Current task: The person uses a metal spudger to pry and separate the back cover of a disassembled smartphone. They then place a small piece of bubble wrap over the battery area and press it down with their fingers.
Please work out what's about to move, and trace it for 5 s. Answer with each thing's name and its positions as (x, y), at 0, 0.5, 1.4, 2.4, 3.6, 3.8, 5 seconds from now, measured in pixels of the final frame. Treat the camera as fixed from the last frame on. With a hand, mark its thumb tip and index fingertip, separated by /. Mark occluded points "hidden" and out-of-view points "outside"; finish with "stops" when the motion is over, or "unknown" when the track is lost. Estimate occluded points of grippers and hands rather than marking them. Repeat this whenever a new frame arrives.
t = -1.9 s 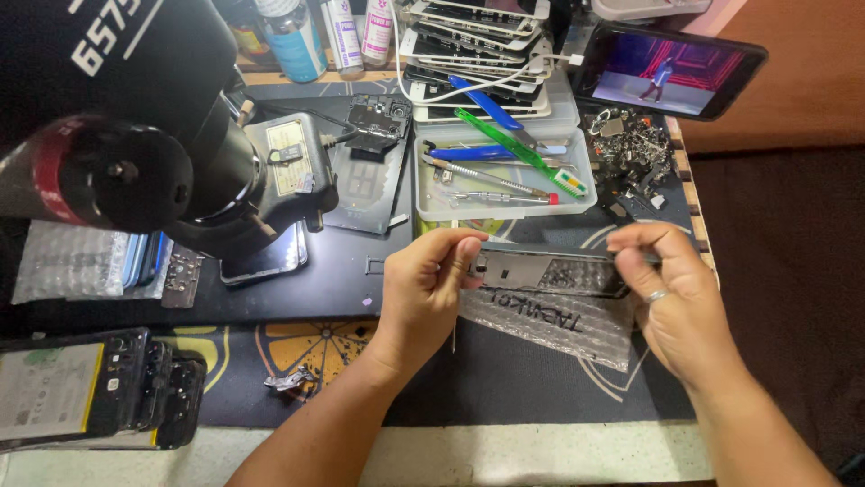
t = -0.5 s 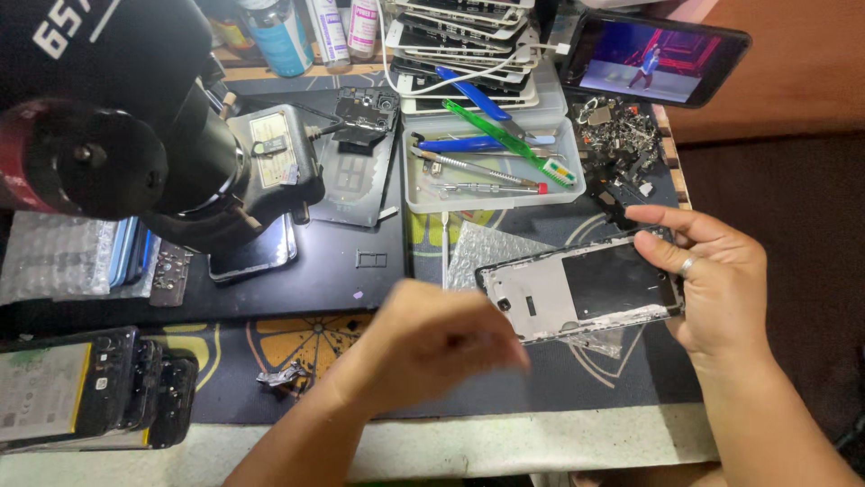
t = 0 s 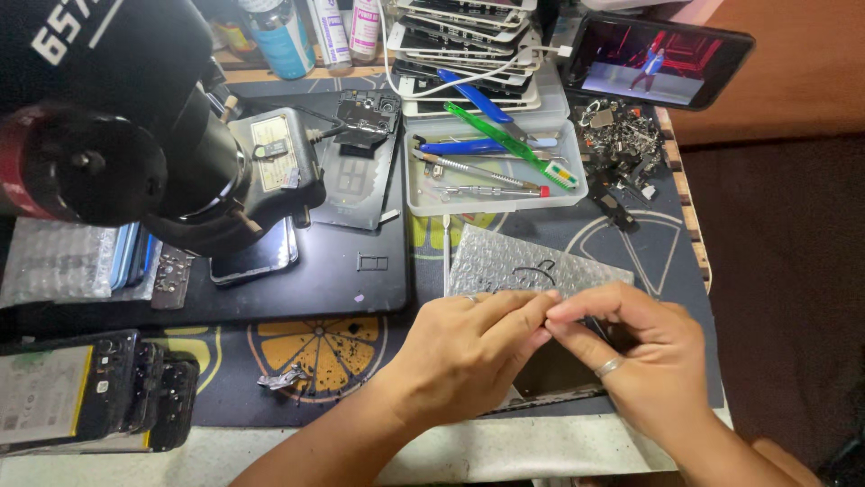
disassembled smartphone chassis: (561, 363) (676, 260) (594, 298) (582, 289) (588, 259) (579, 267) (597, 253)
left hand: (541, 338)/(546, 302) (517, 309)/(494, 290) (491, 274)/(508, 247) (493, 282)/(495, 254) (538, 332)/(525, 295) (516, 302)/(515, 266) (498, 311)/(516, 272)
right hand: (563, 330)/(566, 319) (781, 217)/(794, 209) (656, 246)/(646, 238) (649, 247)/(645, 227) (641, 254)/(627, 218) (635, 253)/(617, 221) (608, 277)/(633, 205)

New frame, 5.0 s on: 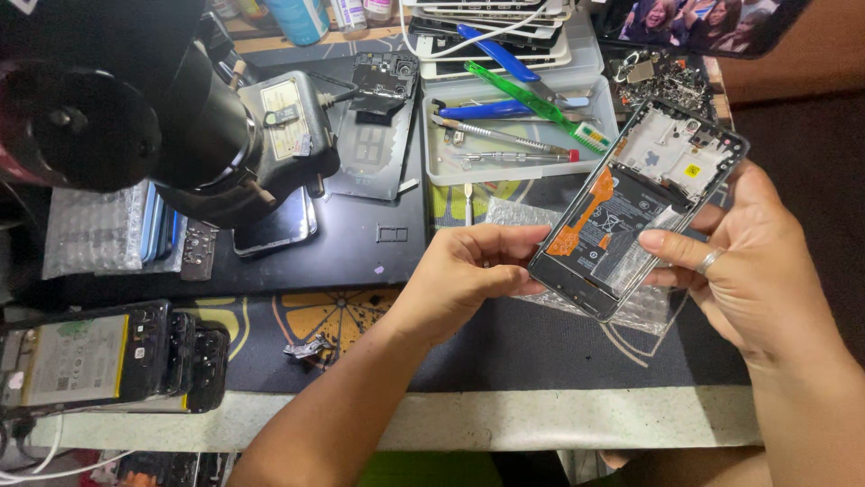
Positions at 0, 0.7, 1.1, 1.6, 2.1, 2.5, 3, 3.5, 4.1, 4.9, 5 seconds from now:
disassembled smartphone chassis: (638, 210) (636, 216) (636, 209) (632, 259) (641, 261) (620, 266) (621, 250) (621, 250) (627, 264) (631, 255) (632, 258)
metal tweezers: (468, 210) (468, 210) (468, 210) (468, 210) (468, 210) (468, 210) (468, 210) (468, 210) (467, 211) (500, 139) (505, 130)
left hand: (526, 275)/(546, 234) (523, 273)/(548, 238) (522, 263)/(540, 226) (510, 234)/(522, 215) (543, 274)/(539, 255) (529, 267)/(522, 265) (451, 196)/(451, 187) (390, 190)/(401, 177) (481, 304)/(480, 267) (461, 217)/(461, 210) (477, 167)/(477, 157)
right hand: (650, 236)/(682, 154) (653, 235)/(675, 162) (660, 227)/(716, 128) (589, 314)/(612, 208) (609, 314)/(629, 213) (600, 325)/(615, 224) (571, 299)/(607, 206) (565, 297)/(545, 249) (567, 294)/(539, 259) (565, 297)/(545, 261) (568, 294)/(552, 261)

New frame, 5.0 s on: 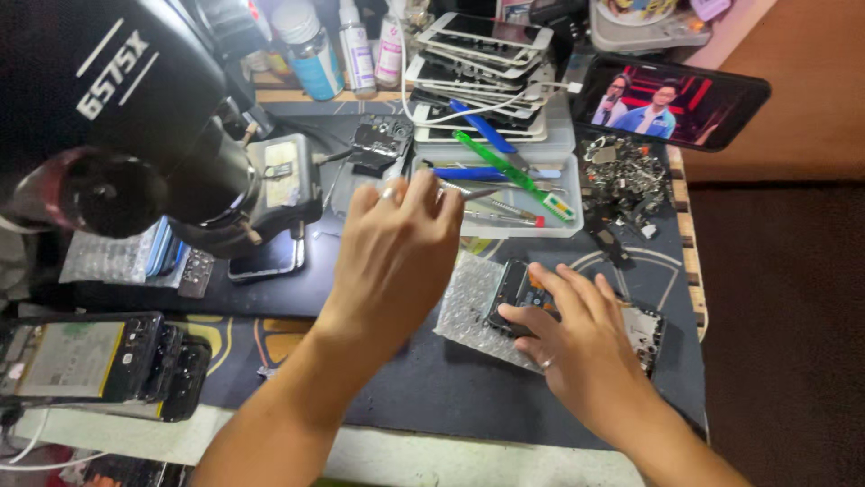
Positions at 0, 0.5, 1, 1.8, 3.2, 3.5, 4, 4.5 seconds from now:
disassembled smartphone chassis: (576, 315) (584, 314) (579, 319) (559, 326) stops
red-capped precision screwdriver: (500, 216) (504, 216) (508, 172) (491, 248) (440, 215) (435, 214) (475, 209) (532, 203)
metal tweezers: (473, 195) (500, 191) stops
left hand: (440, 226)/(440, 218) (472, 213)/(476, 209) (487, 181)/(480, 175) (502, 264)/(486, 236) (475, 243)/(431, 200) (480, 244)/(421, 199) (546, 301)/(516, 227) (588, 246)/(601, 160)
right hand: (520, 342)/(507, 310) (525, 343)/(517, 309) (518, 347)/(515, 311) (549, 302)/(548, 289) (504, 222)/(502, 216) (530, 279)/(520, 263) (418, 440)/(412, 417) (339, 416)/(313, 398)

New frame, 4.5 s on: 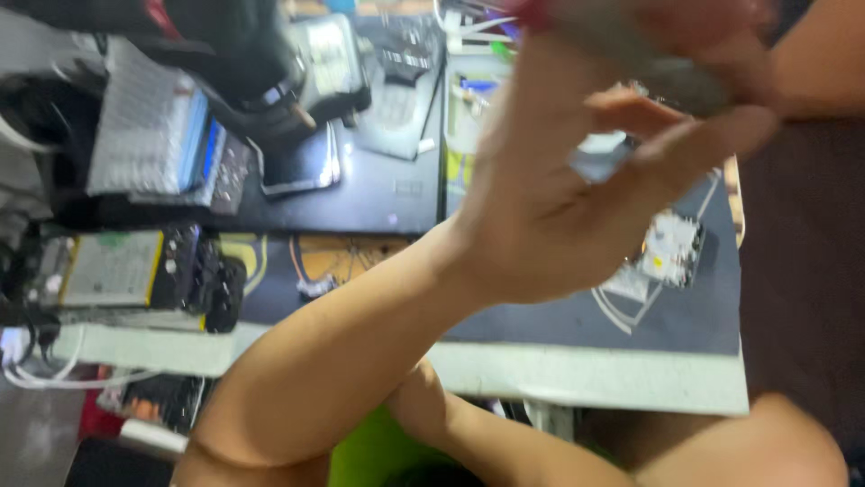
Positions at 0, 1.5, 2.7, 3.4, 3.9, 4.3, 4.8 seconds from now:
disassembled smartphone chassis: (649, 243) (649, 243) (649, 243) (649, 243) (649, 243) (649, 243) (602, 212)
red-capped precision screwdriver: (635, 61) (602, 288) (565, 112) (443, 191) (430, 226) (587, 86) (523, 161)
left hand: (716, 89)/outside (534, 322)/(557, 246) (569, 129)/(609, 148) (493, 207)/(496, 211) (507, 223)/(512, 193) (623, 141)/(612, 42) (539, 173)/(515, 114)
right hand: (383, 341)/(353, 326) (385, 330)/(398, 273) (391, 373)/(397, 346) (597, 351)/(569, 313) (357, 325)/(338, 283) (495, 415)/(496, 406) (582, 264)/(587, 206)

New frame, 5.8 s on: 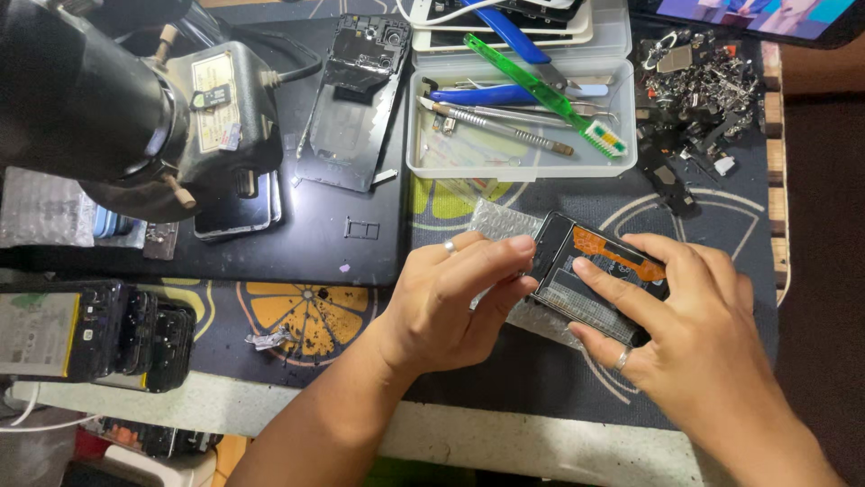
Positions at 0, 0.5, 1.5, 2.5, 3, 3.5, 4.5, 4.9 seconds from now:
disassembled smartphone chassis: (619, 284) (616, 285) (637, 290) (638, 330) (652, 324) (636, 328) (677, 327) (668, 325)
left hand: (526, 274)/(518, 239) (533, 278)/(532, 240) (536, 296)/(558, 256) (548, 292)/(534, 248) (532, 288)/(544, 251) (525, 289)/(553, 269) (541, 290)/(556, 258) (534, 280)/(540, 232)
right hand: (582, 337)/(580, 271) (581, 336)/(579, 270) (579, 342)/(579, 272) (545, 334)/(546, 276) (542, 321)/(540, 288) (559, 296)/(552, 263) stops

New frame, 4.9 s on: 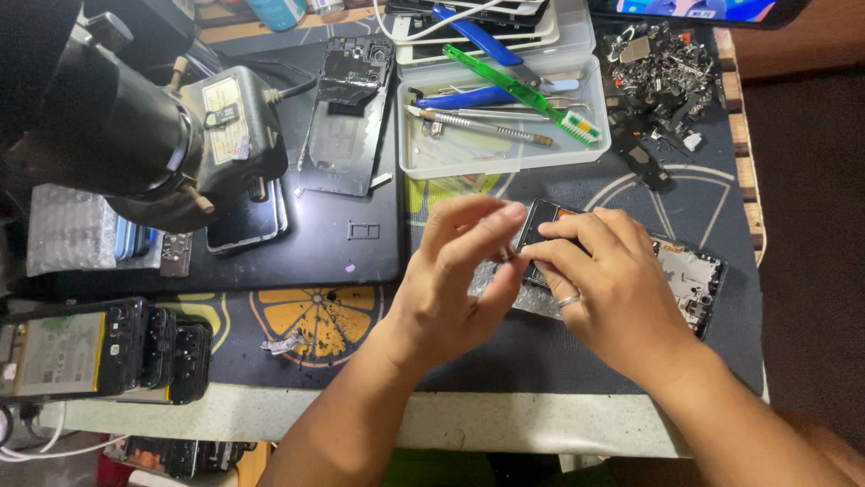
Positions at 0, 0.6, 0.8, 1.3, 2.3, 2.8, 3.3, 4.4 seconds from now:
left hand: (518, 258)/(512, 206) (522, 260)/(480, 225) (520, 255)/(474, 214) (531, 263)/(492, 212) (520, 245)/(512, 216) (517, 247)/(538, 209) (520, 241)/(539, 197) (535, 238)/(552, 191)
right hand: (544, 272)/(533, 249) (538, 276)/(538, 254) (542, 267)/(541, 244) (543, 267)/(534, 245) (545, 300)/(549, 231) (550, 300)/(553, 233) stops

